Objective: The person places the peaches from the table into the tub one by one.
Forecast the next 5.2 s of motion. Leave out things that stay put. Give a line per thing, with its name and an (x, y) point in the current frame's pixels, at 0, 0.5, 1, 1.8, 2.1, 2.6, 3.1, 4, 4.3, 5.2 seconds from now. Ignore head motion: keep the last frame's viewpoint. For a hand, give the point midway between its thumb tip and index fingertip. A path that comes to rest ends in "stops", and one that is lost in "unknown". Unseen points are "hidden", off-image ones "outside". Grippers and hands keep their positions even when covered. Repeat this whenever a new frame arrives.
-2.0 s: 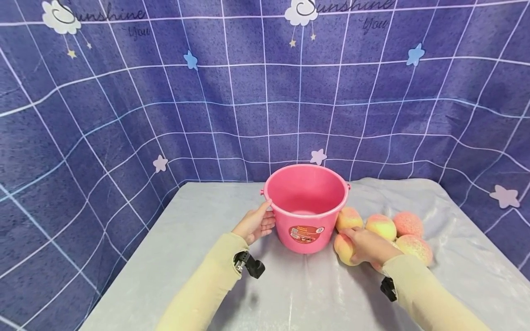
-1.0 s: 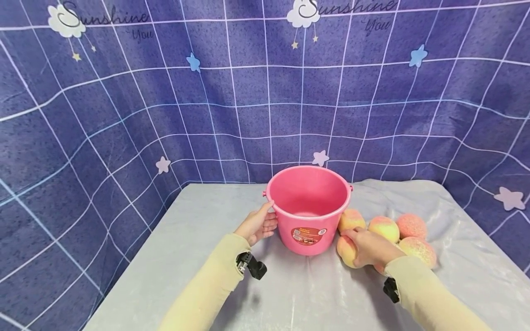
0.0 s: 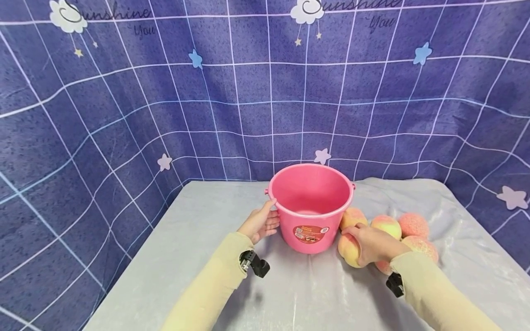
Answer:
yellow peach with pink blush: (352, 249) (353, 248) (356, 247) (357, 246) (358, 239) (366, 235) (367, 224) (369, 215) (370, 211) (373, 197)
right hand: (344, 249) (346, 246) (350, 244) (353, 244) (354, 237) (360, 235) (363, 225) (365, 216) (365, 212) (371, 198)

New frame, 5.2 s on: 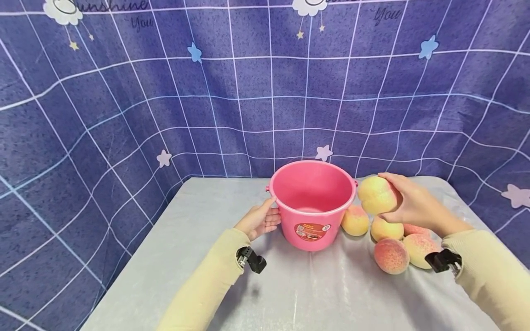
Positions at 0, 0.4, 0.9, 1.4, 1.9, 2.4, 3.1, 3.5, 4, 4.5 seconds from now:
yellow peach with pink blush: (377, 195) (374, 188) (363, 184) (356, 181) (343, 179) (333, 177) (318, 174) (317, 175) (311, 170) (309, 177)
right hand: (374, 196) (371, 188) (360, 186) (352, 181) (339, 180) (328, 177) (313, 174) (311, 177) (307, 170) (302, 175)

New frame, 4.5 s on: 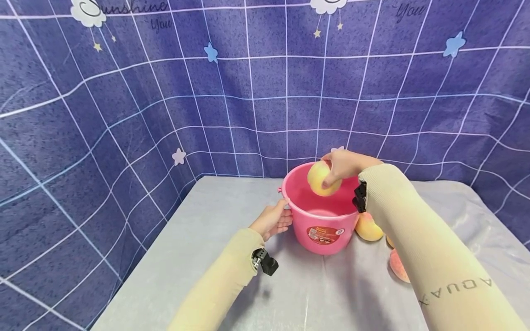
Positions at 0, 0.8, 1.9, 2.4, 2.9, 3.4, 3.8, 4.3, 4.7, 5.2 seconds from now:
right hand: (317, 176) (320, 188) (341, 186) unknown

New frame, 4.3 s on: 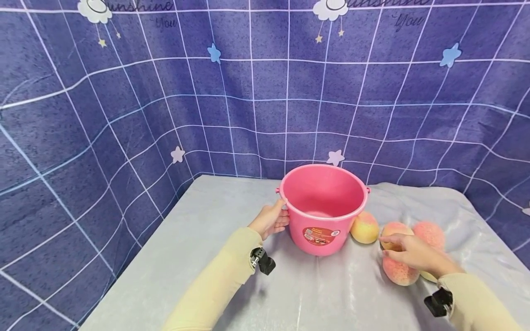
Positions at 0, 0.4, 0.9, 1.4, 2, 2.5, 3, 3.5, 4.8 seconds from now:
right hand: (375, 246) (377, 253) (378, 258) (389, 260) (390, 268) stops

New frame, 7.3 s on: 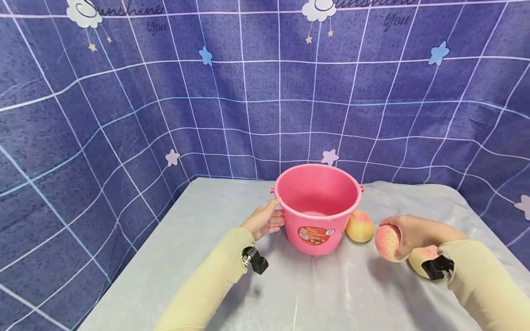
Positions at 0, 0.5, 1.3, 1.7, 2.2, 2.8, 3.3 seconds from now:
speckled pink peach: (389, 242) (390, 241) (387, 238) (386, 234) (383, 227) (384, 220) (381, 215)
right hand: (384, 244) (385, 245) (381, 239) (379, 235) (377, 228) (377, 221) (374, 215)

